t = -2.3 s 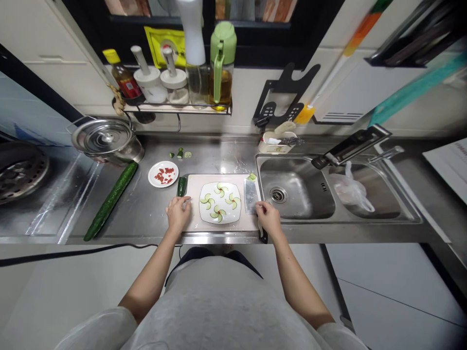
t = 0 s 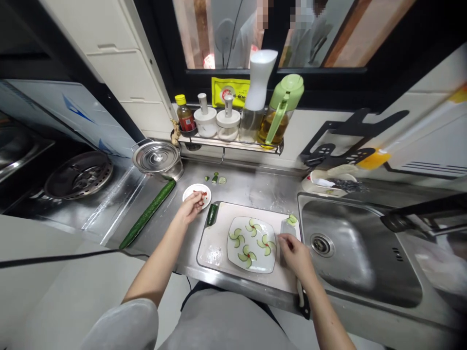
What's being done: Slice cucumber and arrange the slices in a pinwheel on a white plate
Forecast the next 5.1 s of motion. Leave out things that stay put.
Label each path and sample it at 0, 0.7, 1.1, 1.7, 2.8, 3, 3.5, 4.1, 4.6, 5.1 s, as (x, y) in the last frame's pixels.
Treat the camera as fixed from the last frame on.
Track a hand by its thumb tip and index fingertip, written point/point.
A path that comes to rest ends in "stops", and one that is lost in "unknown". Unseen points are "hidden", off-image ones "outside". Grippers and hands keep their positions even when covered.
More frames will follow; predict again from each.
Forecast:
small red chili piece: (204, 195) (236, 235) (239, 238) stops
left hand: (203, 194)/(203, 194) (235, 235)/(233, 230) (223, 230)/(223, 227) (231, 237)/(231, 235) (233, 236)/(233, 233) (233, 236)/(234, 233) (223, 229)/(224, 226) (219, 250)/(215, 243) (229, 250)/(227, 242) (233, 254)/(228, 244)
right hand: (279, 237)/(276, 238) (237, 235)/(238, 236) (241, 238)/(240, 241) (239, 236)/(238, 239) (240, 235)/(240, 237) (239, 236)/(239, 237) (258, 229)/(256, 229) (305, 275)/(305, 268) (272, 265)/(272, 255) (276, 267)/(277, 259)

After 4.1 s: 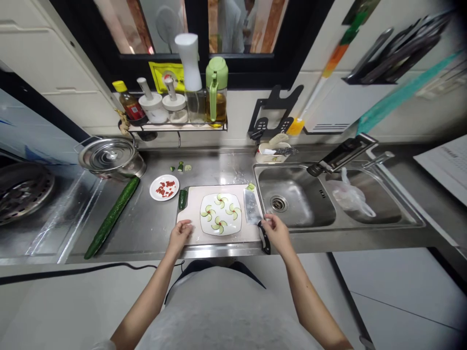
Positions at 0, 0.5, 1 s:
left hand: (193, 224)/(190, 221) (204, 223)/(202, 218) (205, 223)/(202, 217)
right hand: (263, 220)/(263, 216) (241, 223)/(240, 217) (242, 223)/(243, 217)

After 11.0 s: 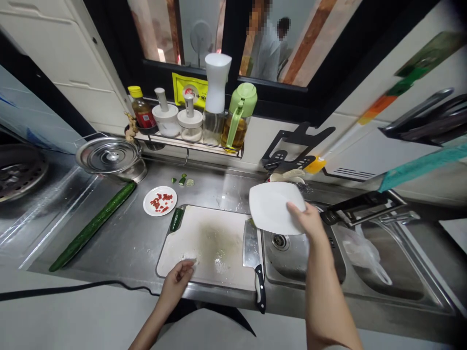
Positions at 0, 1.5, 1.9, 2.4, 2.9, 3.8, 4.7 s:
empty white square plate: (277, 207) (232, 194) (230, 194) (230, 196) stops
black-handled kitchen knife: (254, 259) (254, 259) (254, 259) (254, 259) (254, 259) (252, 258) (244, 256)
short cucumber piece: (177, 219) (177, 219) (177, 219) (177, 219) (177, 219) (177, 213) (192, 243)
left hand: (194, 266)/(194, 264) (194, 263)/(194, 262) (194, 260)/(193, 260) (194, 260)/(193, 260) (197, 257)/(197, 256) (181, 218)/(172, 209) (196, 250)/(197, 237)
right hand: (286, 202)/(287, 203) (240, 192)/(242, 190) (238, 192)/(241, 190) (238, 196)/(248, 198) (240, 194)/(251, 192) (257, 268)/(260, 265) (249, 271)/(248, 263)

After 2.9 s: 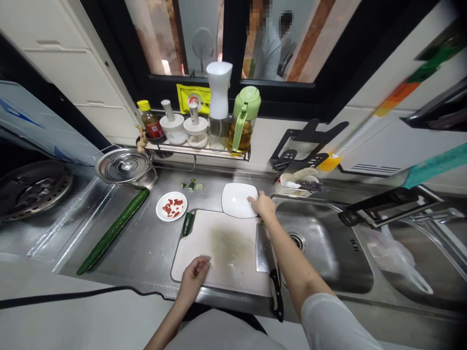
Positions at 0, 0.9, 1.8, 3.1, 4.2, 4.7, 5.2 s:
black-handled kitchen knife: (267, 262) (266, 264) (258, 262) (224, 257) (252, 269) (245, 260) (235, 257)
short cucumber piece: (188, 224) (188, 219) (204, 250) (200, 254) (208, 257) (215, 256) (215, 256)
left hand: (210, 263)/(209, 261) (192, 223)/(183, 215) (208, 256)/(208, 242) (200, 257)/(201, 247) (209, 260)/(211, 251) (215, 260)/(218, 251) (214, 258)/(217, 251)
right hand: (250, 198)/(260, 194) (271, 275)/(275, 271) (263, 277)/(262, 269) (228, 261)/(226, 260) (253, 273)/(251, 272) (251, 274)/(249, 270) (241, 271)/(239, 266)

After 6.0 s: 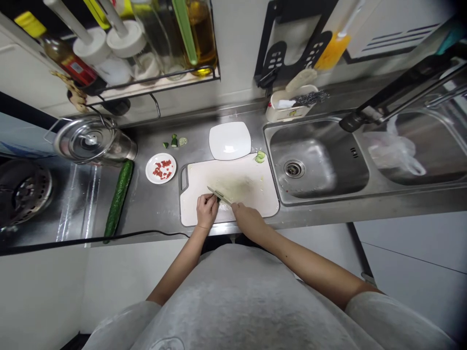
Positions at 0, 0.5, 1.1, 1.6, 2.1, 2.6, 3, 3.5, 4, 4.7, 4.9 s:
black-handled kitchen knife: (226, 199) (225, 198) (223, 197) (224, 195) (225, 197) (225, 197) (223, 195) (242, 193) (247, 198) (253, 197) (249, 195)
thin round cucumber slice: hidden hidden hidden hidden hidden hidden hidden (229, 189) (228, 190) (207, 174) (207, 173)
left hand: (216, 200)/(218, 196) (215, 200)/(218, 197) (215, 200)/(218, 197) (215, 199)/(218, 197) (215, 199)/(218, 197) (216, 199)/(218, 196) (215, 199)/(218, 195) (209, 188)/(207, 181) (228, 188)/(226, 186) (203, 172)/(202, 167) (204, 180)/(204, 175)
right hand: (240, 212)/(236, 211) (239, 213)/(234, 210) (237, 208)/(234, 209) (238, 210)/(234, 209) (237, 208)/(232, 209) (237, 207)/(232, 207) (237, 205)/(231, 205) (251, 197)/(244, 190) (254, 203)/(246, 195) (261, 203)/(257, 196) (255, 202)/(254, 205)

